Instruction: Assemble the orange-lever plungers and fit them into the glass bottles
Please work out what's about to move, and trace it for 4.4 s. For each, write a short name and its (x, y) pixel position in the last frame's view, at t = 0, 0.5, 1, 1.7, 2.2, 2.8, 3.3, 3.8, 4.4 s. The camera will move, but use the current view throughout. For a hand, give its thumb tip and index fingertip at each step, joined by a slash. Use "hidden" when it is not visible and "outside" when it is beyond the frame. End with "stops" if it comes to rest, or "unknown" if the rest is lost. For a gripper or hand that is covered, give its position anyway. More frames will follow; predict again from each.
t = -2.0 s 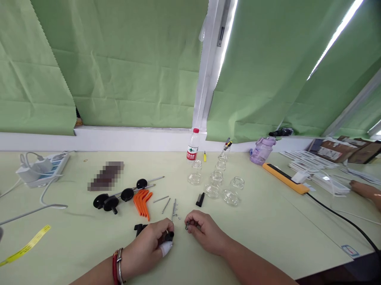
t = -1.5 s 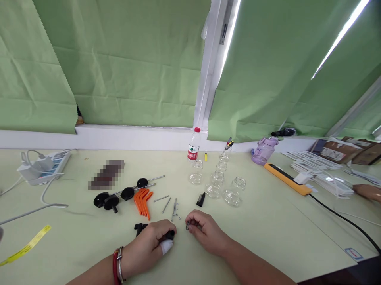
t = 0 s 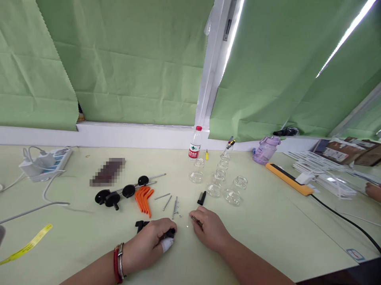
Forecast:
small metal spring: (193, 219) hidden hidden hidden hidden (191, 220) (186, 217) (177, 229) hidden
right hand: (196, 222)/(190, 222) (191, 228)/(187, 229) (189, 225)/(185, 230) (178, 233)/(171, 233) unknown

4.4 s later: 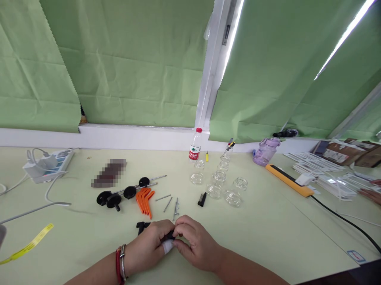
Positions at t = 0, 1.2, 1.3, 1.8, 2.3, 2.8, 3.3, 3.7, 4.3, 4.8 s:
black plastic nozzle tube: (170, 236) (147, 240) (147, 240) (150, 236) hidden hidden hidden hidden hidden hidden
black plastic nozzle tube: (203, 199) (203, 199) (203, 199) (203, 199) (201, 203) (194, 221) (173, 235) (171, 230) stops
left hand: (171, 242)/(175, 242) (140, 227)/(146, 229) (140, 226)/(145, 230) (147, 220)/(148, 225) (158, 227)/(157, 235) (160, 229)/(161, 238) (177, 241)/(179, 233) (172, 236)/(177, 233) (174, 234)/(175, 236) (173, 235)/(174, 236)
right hand: (177, 244)/(174, 240) (152, 227)/(151, 224) (151, 227)/(151, 224) (175, 203)/(173, 204) (210, 205)/(201, 208) (204, 220)/(202, 227) (178, 244)/(176, 225) (183, 229)/(181, 222) (202, 204)/(199, 210) (183, 223)/(177, 226)

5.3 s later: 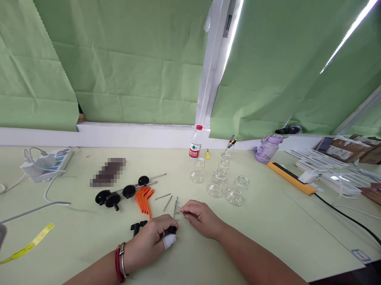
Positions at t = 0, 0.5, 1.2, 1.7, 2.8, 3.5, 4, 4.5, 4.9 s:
small metal spring: (185, 215) (186, 217) (185, 216) hidden hidden hidden hidden (186, 221) (176, 218)
right hand: (188, 215)/(178, 214) (189, 217)/(181, 217) (189, 218)/(181, 217) (192, 211)/(187, 202) (187, 217)/(186, 223) (178, 229)/(174, 232) (181, 223)/(175, 226) (189, 223)/(182, 222) (181, 214)/(175, 212)

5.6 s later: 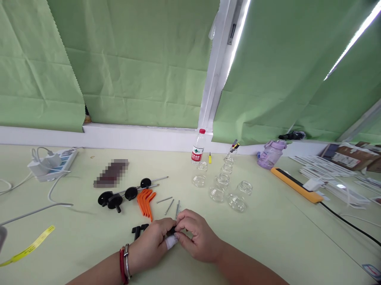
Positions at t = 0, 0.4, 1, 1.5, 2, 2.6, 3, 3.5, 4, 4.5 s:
black plastic nozzle tube: hidden hidden (150, 240) (160, 241) (172, 240) (178, 251) (192, 246) (189, 212) stops
black plastic nozzle tube: (172, 231) (176, 235) (190, 240) (193, 236) (183, 239) (195, 227) (204, 223) (200, 197) (198, 195) hidden
black plastic nozzle tube: (136, 231) (138, 239) (140, 253) (141, 266) (161, 264) hidden hidden hidden hidden hidden
black plastic nozzle tube: (145, 227) (144, 233) (142, 242) (154, 243) (166, 240) hidden hidden hidden hidden hidden
left hand: (177, 235)/(178, 239) (170, 235)/(170, 228) (137, 263)/(149, 230) (154, 264)/(163, 237) (178, 252)/(172, 240) (174, 257)/(178, 240) (172, 244)/(186, 228) (180, 248)/(184, 216) unknown
right hand: (179, 235)/(176, 233) (179, 233)/(180, 230) (188, 228)/(189, 227) (192, 222)/(193, 223) (178, 247)/(176, 224) (176, 276)/(170, 236) (192, 262)/(184, 233) (188, 220)/(182, 203) (187, 221)/(182, 202) unknown

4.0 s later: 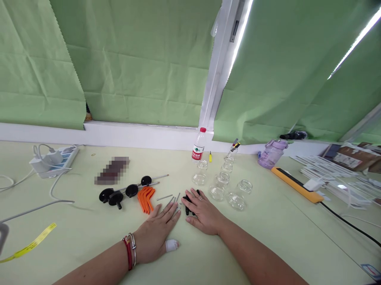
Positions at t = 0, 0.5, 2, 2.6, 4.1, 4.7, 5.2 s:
black plastic nozzle tube: (188, 209) (185, 201) stops
orange lever: hidden hidden (152, 203) (176, 192) (184, 201) stops
black plunger cap with metal rod: (132, 190) (132, 190) (136, 191) (142, 191) (168, 207) (170, 202) (170, 205)

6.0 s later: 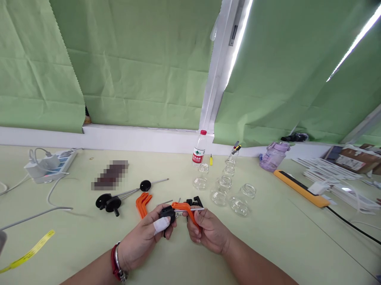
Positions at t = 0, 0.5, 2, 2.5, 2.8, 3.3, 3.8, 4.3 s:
orange lever: (186, 209) (185, 212) (177, 222) (175, 227) (174, 223) (162, 202) (163, 204) (165, 207)
black plunger cap with metal rod: (167, 215) (166, 220) (169, 229) (166, 237) (164, 232) (153, 211) (154, 212) (157, 215)
thin metal pin: hidden hidden hidden hidden hidden (168, 212) (167, 231) hidden
left hand: (170, 218)/(177, 210) (173, 228)/(177, 215) (178, 237)/(180, 223) (169, 214)/(180, 226) (168, 211)/(175, 223) (154, 197)/(154, 211) (155, 198)/(156, 212) (157, 201)/(157, 217)
right hand: (195, 209)/(185, 216) (196, 215)/(187, 224) (187, 226)/(185, 243) (184, 232)/(182, 250) (184, 228)/(178, 242) (178, 234)/(168, 220) (176, 258)/(160, 253) (171, 268)/(165, 271)

